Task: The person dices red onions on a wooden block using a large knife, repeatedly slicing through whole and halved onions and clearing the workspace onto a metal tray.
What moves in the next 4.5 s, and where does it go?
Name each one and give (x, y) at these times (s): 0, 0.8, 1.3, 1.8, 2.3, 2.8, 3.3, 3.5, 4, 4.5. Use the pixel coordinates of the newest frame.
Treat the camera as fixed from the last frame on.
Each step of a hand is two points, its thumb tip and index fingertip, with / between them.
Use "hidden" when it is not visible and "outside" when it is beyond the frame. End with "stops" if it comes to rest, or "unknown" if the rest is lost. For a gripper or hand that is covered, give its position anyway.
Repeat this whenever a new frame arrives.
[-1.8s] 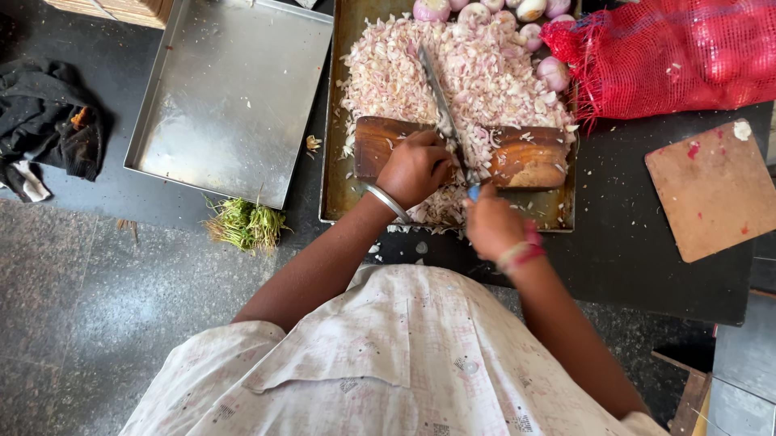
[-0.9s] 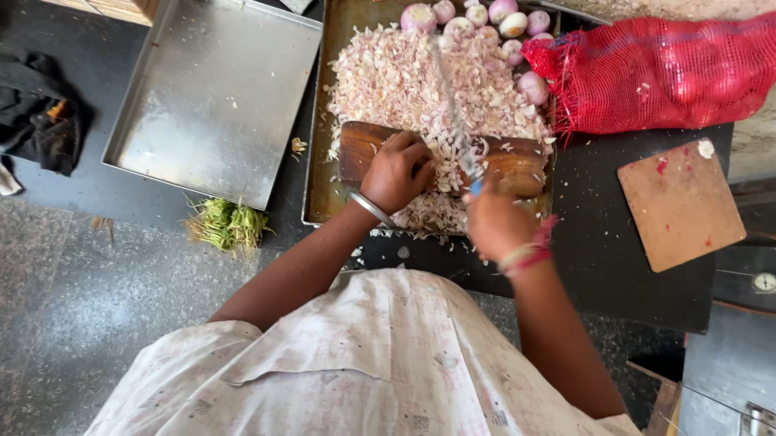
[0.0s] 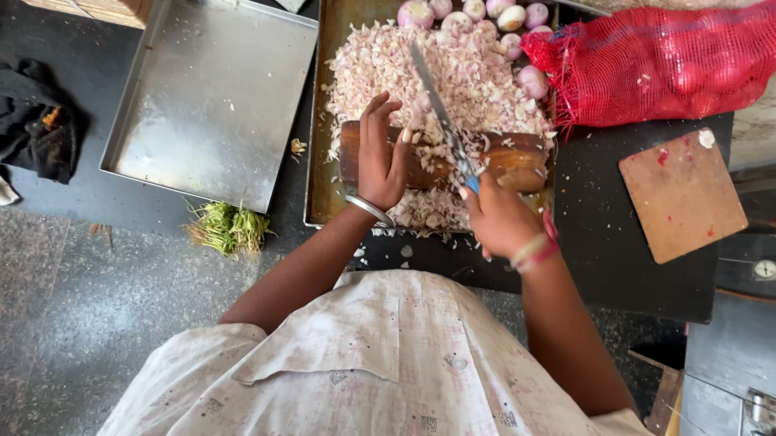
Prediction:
long knife with blue handle: (445, 124) (460, 122) (486, 119) (486, 106) (507, 115) (468, 144) (500, 79) (515, 123) (600, 59) (618, 61)
peeled red onion: (532, 82) (532, 82) (532, 82) (532, 82) (532, 82) (532, 82) (532, 82) (532, 82) (532, 82) (547, 60)
left hand: (406, 133)/(397, 105) (421, 168)/(397, 113) (433, 166)/(404, 108) (436, 150)/(398, 102) (443, 145)/(401, 102) (444, 155)/(401, 98) (448, 150)/(405, 93) (429, 134)/(388, 85) (549, 101)/(546, 68) (557, 63)/(563, 26)
right hand: (467, 195)/(478, 196) (488, 193)/(500, 190) (542, 167)/(563, 164) (548, 152)/(569, 144) (574, 162)/(586, 159) (532, 197)/(540, 186) (587, 137)/(600, 152) (580, 157)/(593, 172) (636, 146)/(618, 165) (633, 130)/(644, 146)

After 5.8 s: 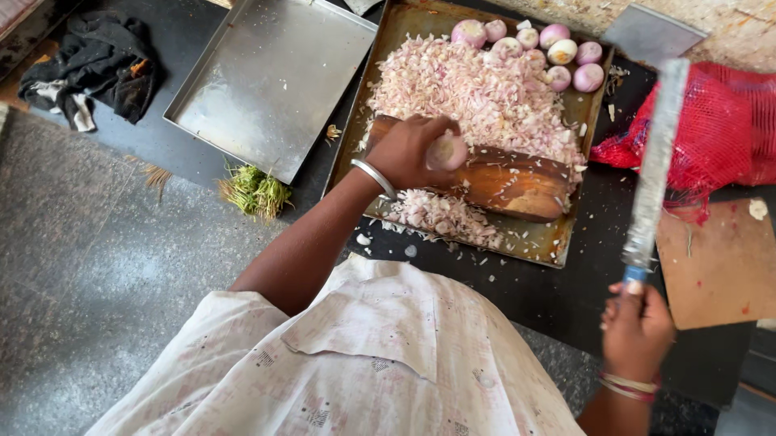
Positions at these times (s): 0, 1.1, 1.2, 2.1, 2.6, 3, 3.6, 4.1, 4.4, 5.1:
long knife with blue handle: (654, 179) (544, 162) (539, 162) (519, 157) (490, 145) (508, 139) (546, 129) (474, 145) (472, 144) (495, 167)
peeled red onion: (446, 151) (490, 185) (489, 184) (473, 177) (473, 177) (473, 177) (482, 171) (481, 171) (480, 169) (498, 156)
left hand: (449, 179)/(451, 139) (511, 170)/(517, 151) (508, 167)/(520, 143) (496, 155)/(492, 145) (288, 228)/(278, 223) (443, 204)/(450, 177) (463, 178)/(464, 170) (464, 178)/(465, 167) (462, 178)/(464, 168) (476, 166)/(483, 153)
right hand: (630, 283)/(614, 292) (545, 249)/(545, 250) (544, 249)/(546, 250) (532, 238)/(534, 240) (510, 232)/(515, 227) (504, 225)/(511, 227) (524, 213)/(540, 200) (473, 231)/(491, 228) (475, 240)/(500, 216) (485, 243)/(502, 239)

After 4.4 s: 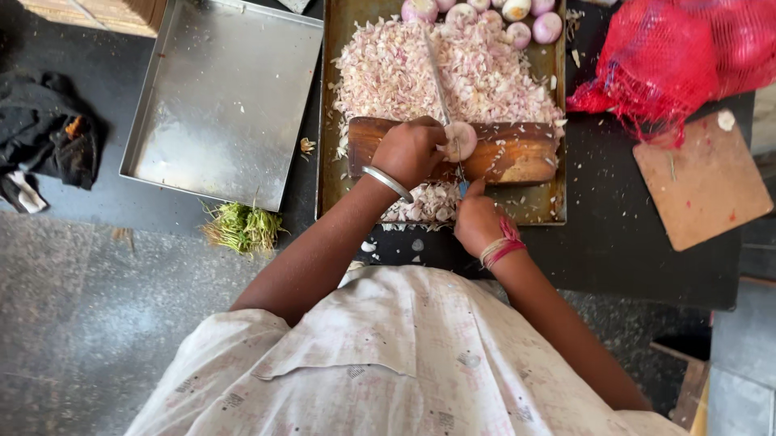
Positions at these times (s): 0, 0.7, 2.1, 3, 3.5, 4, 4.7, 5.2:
long knife with blue handle: (445, 115) (474, 135) (485, 144) (460, 144) (452, 104) (449, 97) (452, 100) (440, 102)
peeled red onion: (458, 140) (473, 123) (486, 120) (450, 132) (440, 147) (452, 140) stops
left hand: (442, 154)/(442, 144) (455, 138)/(458, 123) (477, 153)/(482, 112) (451, 147)/(452, 114) (441, 165)/(437, 127) (457, 140)/(455, 131) (448, 129)/(442, 118) (443, 125)/(440, 130)
right hand: (469, 211)/(489, 182) (480, 213)/(496, 205) (495, 227)/(505, 217) (482, 211)/(484, 213) (469, 190)/(480, 184) (470, 174)/(482, 173) (464, 172)/(479, 168) (460, 173)/(476, 165)

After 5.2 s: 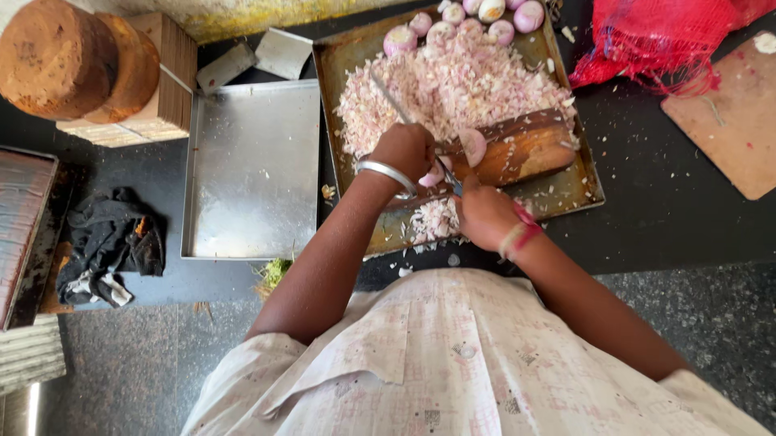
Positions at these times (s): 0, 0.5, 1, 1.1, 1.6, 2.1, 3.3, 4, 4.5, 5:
long knife with blue handle: (418, 137) (416, 130) (413, 133) (416, 129) (421, 140) (414, 145) (413, 137) (413, 133) (413, 142) (430, 123)
left hand: (426, 158)/(424, 163) (421, 169)/(421, 163) (421, 165)/(420, 163) (418, 162)/(419, 160) (420, 174)/(416, 168) stops

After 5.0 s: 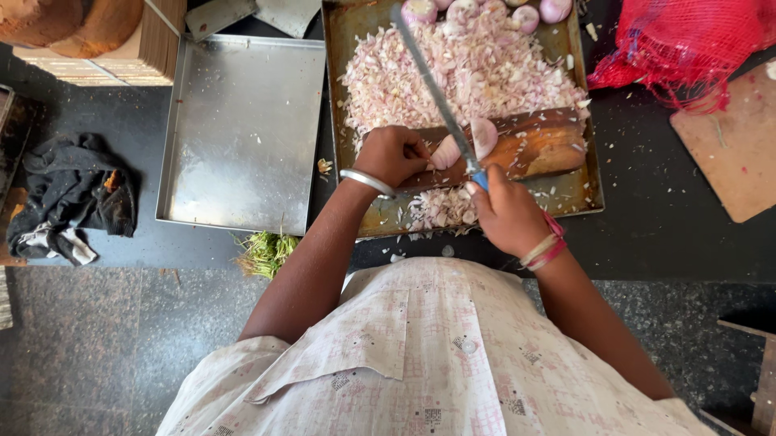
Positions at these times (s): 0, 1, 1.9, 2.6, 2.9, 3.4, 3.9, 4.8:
long knife with blue handle: (444, 107) (499, 119) (439, 144) (425, 130) (442, 93) (436, 90) (422, 125) (419, 122)
peeled red onion: (446, 151) (419, 158) (429, 161) (439, 165) (438, 163) (436, 160) stops
left hand: (423, 164)/(421, 158) (397, 176)/(442, 163) (433, 184)/(439, 138) (434, 172)/(427, 167) (432, 172)/(432, 163) (429, 171)/(432, 164) (428, 170)/(431, 164) (428, 170)/(424, 165)
right hand: (472, 189)/(485, 185) (510, 203)/(522, 214) (474, 215)/(487, 207) (457, 199)/(474, 196) (477, 191)/(492, 187) (469, 185)/(484, 184) (455, 194)/(471, 192) (452, 195)/(468, 187)

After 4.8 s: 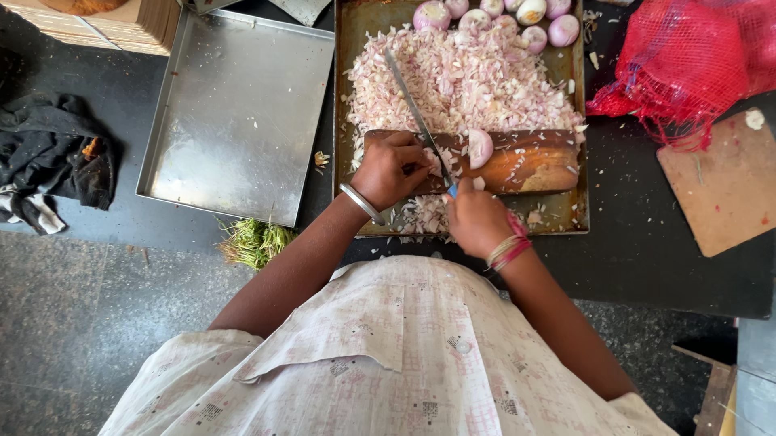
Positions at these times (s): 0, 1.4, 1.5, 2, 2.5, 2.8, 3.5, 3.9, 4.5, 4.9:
long knife with blue handle: (421, 125) (431, 125) (427, 122) (434, 124) (437, 111) (426, 121) (431, 119) (429, 116) (448, 109) (433, 113)
left hand: (428, 172)/(424, 167) (428, 170)/(429, 163) (429, 169)/(430, 162) (434, 173)/(432, 164) (431, 173)/(431, 161) (430, 172)/(432, 161) (427, 168)/(425, 138) (431, 165)/(430, 147) (424, 157)/(425, 138) (431, 161)/(427, 144)
right hand: (448, 199)/(465, 193) (452, 202)/(471, 199) (451, 190)/(468, 187) (456, 207)/(474, 201) (457, 192)/(469, 194) (451, 204)/(469, 199) (455, 196)/(468, 195) (447, 189)/(465, 181) (458, 181)/(474, 179) (455, 187)/(470, 187)

